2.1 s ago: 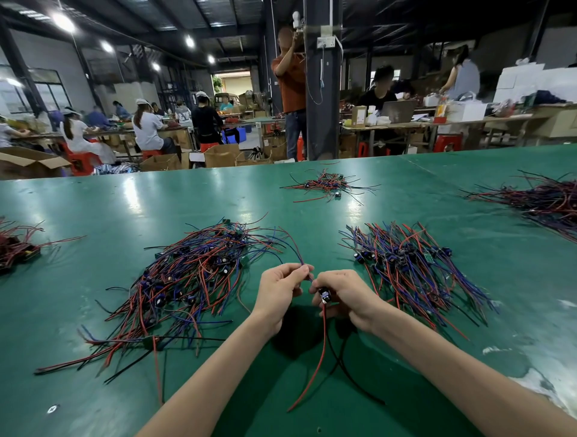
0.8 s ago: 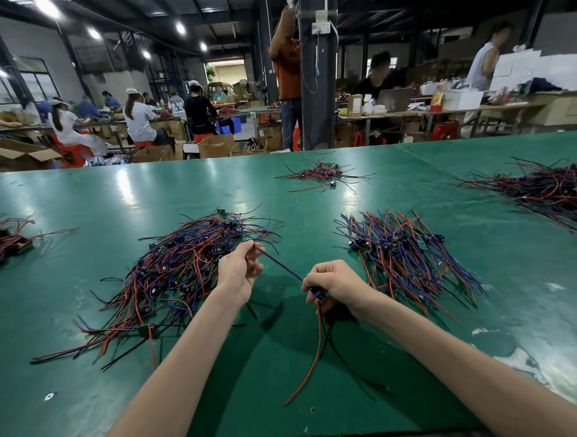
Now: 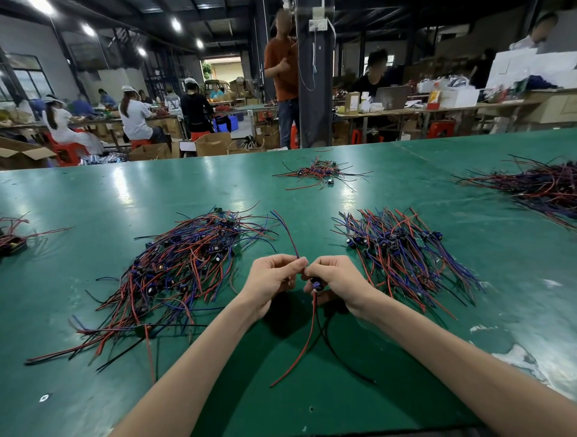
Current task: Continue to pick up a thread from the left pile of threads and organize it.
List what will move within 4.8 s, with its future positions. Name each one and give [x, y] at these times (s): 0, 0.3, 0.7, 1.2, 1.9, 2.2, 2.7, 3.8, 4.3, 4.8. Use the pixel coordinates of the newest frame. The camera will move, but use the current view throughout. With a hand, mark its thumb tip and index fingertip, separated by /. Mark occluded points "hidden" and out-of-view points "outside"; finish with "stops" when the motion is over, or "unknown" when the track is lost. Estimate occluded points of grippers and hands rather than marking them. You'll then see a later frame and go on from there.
small black module with red, blue and black wires: [316, 284] [313, 288] [310, 292] [314, 293] [317, 286] [312, 292] [311, 294] [310, 258] [294, 247] [287, 249]
left hand: [305, 262]/[304, 266] [288, 252]/[288, 260] [252, 238]/[252, 243] [266, 238]/[274, 246] [299, 259]/[301, 262] [262, 243]/[264, 247] [254, 238]/[259, 242] [314, 268]/[312, 276] [302, 256]/[301, 264] [294, 256]/[292, 264]
right hand: [303, 271]/[305, 277] [299, 278]/[302, 283] [294, 283]/[298, 288] [297, 284]/[300, 288] [303, 274]/[306, 279] [296, 283]/[300, 288] [295, 284]/[298, 289] [317, 251]/[314, 253] [293, 273]/[298, 280] [298, 287]/[299, 293]

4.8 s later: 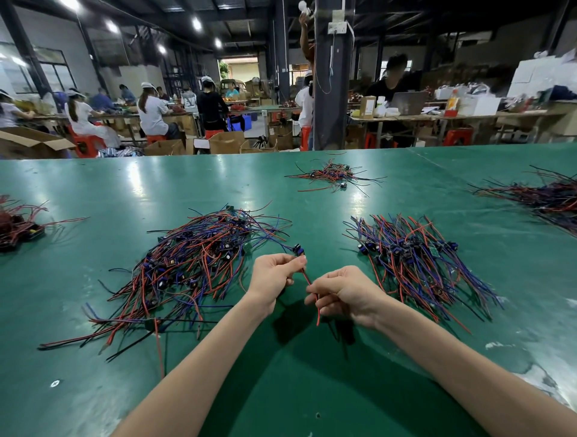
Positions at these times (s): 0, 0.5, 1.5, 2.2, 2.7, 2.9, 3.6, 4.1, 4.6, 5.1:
small black module with red, blue and black wires: [298, 250] [281, 245] [277, 241] [306, 249] [272, 240] [267, 237] [296, 245] [274, 238] [269, 239] [301, 249]
left hand: [305, 258]/[303, 266] [288, 252]/[288, 258] [283, 249]/[285, 254] [314, 261]/[311, 266] [281, 246]/[277, 251] [275, 244]/[271, 248] [299, 256]/[303, 256] [284, 246]/[281, 249] [278, 245]/[279, 248] [309, 260]/[310, 266]
right hand: [308, 289]/[309, 295] [316, 305]/[308, 311] [313, 307]/[299, 306] [307, 275]/[313, 280] [306, 299]/[308, 305] [309, 305]/[304, 308] [301, 281]/[299, 293] [299, 298]/[298, 305] [302, 282]/[298, 296] [305, 272]/[300, 290]

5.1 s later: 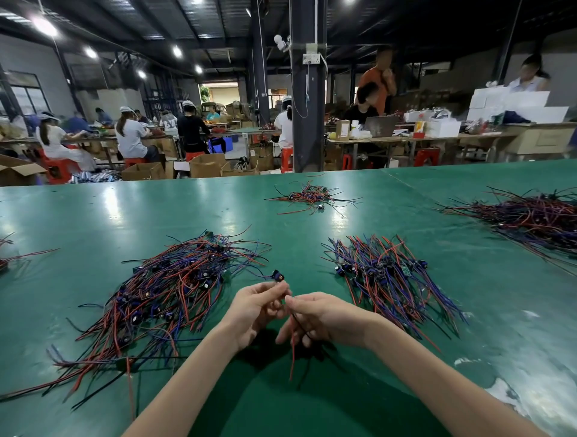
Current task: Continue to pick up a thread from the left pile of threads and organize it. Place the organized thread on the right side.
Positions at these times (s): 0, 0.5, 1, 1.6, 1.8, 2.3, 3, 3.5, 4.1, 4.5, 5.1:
small black module with red, blue and black wires: [278, 276] [373, 228] hidden hidden hidden hidden hidden hidden hidden hidden hidden
small black module with red, blue and black wires: hidden hidden hidden hidden hidden hidden [193, 239] [290, 270] [306, 283] [321, 266] [298, 316]
left hand: [286, 287]/[288, 292] [285, 281]/[294, 292] [256, 277]/[254, 274] [199, 272]/[191, 269] [200, 276]/[186, 267] [204, 267]/[195, 268] [196, 235]/[186, 239] [289, 275]/[287, 267] [288, 290]/[296, 264] [235, 288]/[230, 286] [291, 298]/[302, 302]
right hand: [282, 299]/[278, 318] [374, 249]/[372, 258] [356, 278]/[360, 263] [319, 302]/[311, 299] [319, 302]/[310, 298] [318, 301]/[311, 298] [319, 301]/[310, 297] [304, 303]/[292, 292] [309, 279]/[299, 277] [327, 260]/[315, 261] [293, 303]/[287, 317]

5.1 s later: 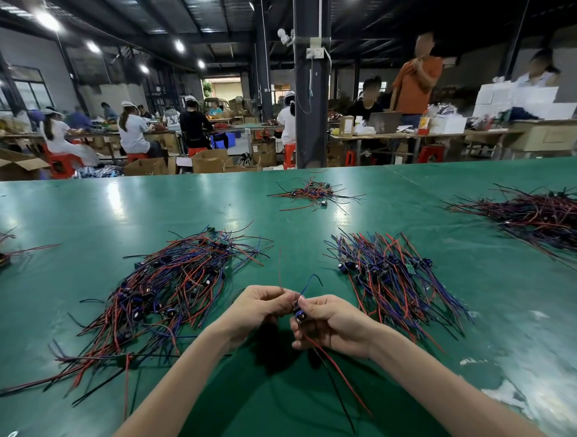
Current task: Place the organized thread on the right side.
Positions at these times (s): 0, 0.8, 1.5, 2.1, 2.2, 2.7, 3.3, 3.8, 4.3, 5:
small black module with red, blue and black wires: [300, 314] [294, 324] [302, 331] [301, 333] [302, 333] [312, 323] [309, 329] stops
left hand: [294, 296]/[304, 299] [290, 283]/[282, 288] [275, 275]/[269, 289] [277, 275]/[279, 280] [278, 277]/[282, 277] [294, 294]/[294, 282] [282, 288]/[286, 289] [260, 275]/[261, 282] [259, 269]/[256, 284] [248, 266]/[245, 278]
right hand: [295, 301]/[289, 315] [289, 315]/[283, 319] [285, 316]/[292, 329] [286, 316]/[281, 324] [284, 317]/[283, 328] [295, 310]/[297, 322] [295, 315]/[299, 326] [295, 317]/[297, 328] [296, 318]/[298, 328] [292, 315]/[294, 326]

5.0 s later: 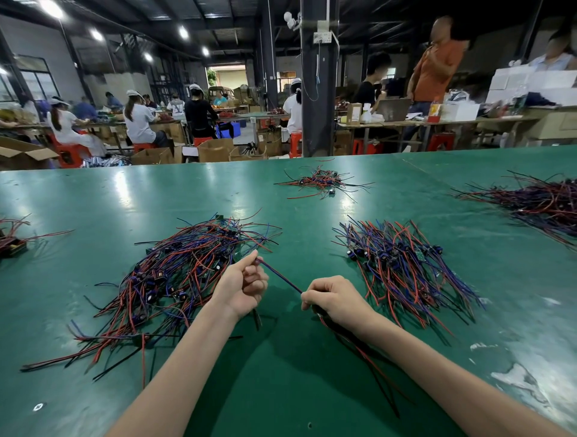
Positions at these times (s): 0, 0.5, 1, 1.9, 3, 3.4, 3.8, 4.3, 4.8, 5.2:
small black module with red, blue and black wires: [318, 310] [319, 316] [315, 317] [319, 315] [319, 319] [319, 320] [320, 319] [334, 304] [340, 295] [313, 326]
left hand: [258, 252]/[256, 263] [265, 253]/[257, 269] [255, 251]/[259, 266] [289, 262]/[295, 269] [275, 258]/[278, 252] [269, 261]/[274, 251] [264, 261]/[271, 258] [275, 270]/[280, 272] [283, 271]/[286, 269] [272, 263]/[269, 259]
right hand: [302, 299]/[304, 310] [303, 306]/[304, 316] [297, 305]/[300, 317] [298, 297]/[298, 310] [297, 300]/[297, 312] [298, 300]/[298, 312] [300, 298]/[299, 311] [323, 291]/[319, 299] [332, 282]/[327, 292] [293, 315]/[295, 325]

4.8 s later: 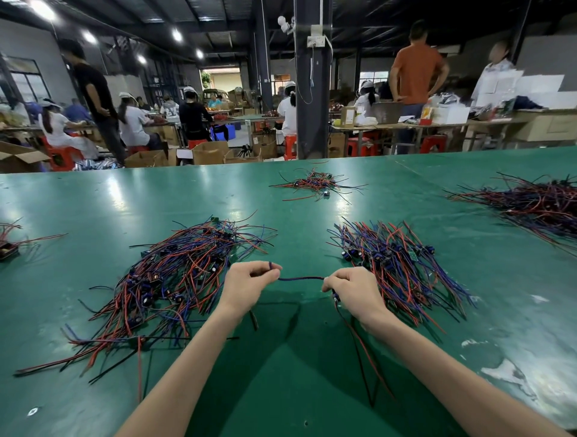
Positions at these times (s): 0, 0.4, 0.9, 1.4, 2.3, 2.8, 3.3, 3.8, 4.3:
small black module with red, blue and black wires: [335, 296] [309, 326] [301, 329] [304, 323] [306, 321] [311, 310] [319, 307] [311, 328] [313, 315]
left hand: [278, 272]/[282, 270] [268, 265]/[265, 260] [270, 257]/[266, 253] [267, 256]/[264, 252] [275, 259]/[272, 259] [261, 255]/[261, 252] [260, 256]/[249, 245] [267, 261]/[256, 248] [262, 247]/[257, 249]
right hand: [327, 283]/[322, 292] [289, 316]/[291, 325] [279, 314]/[278, 325] [286, 310]/[281, 320] [290, 311]/[284, 319] [294, 298]/[292, 308] [302, 292]/[300, 303] [292, 316]/[293, 326] [297, 299]/[295, 310]

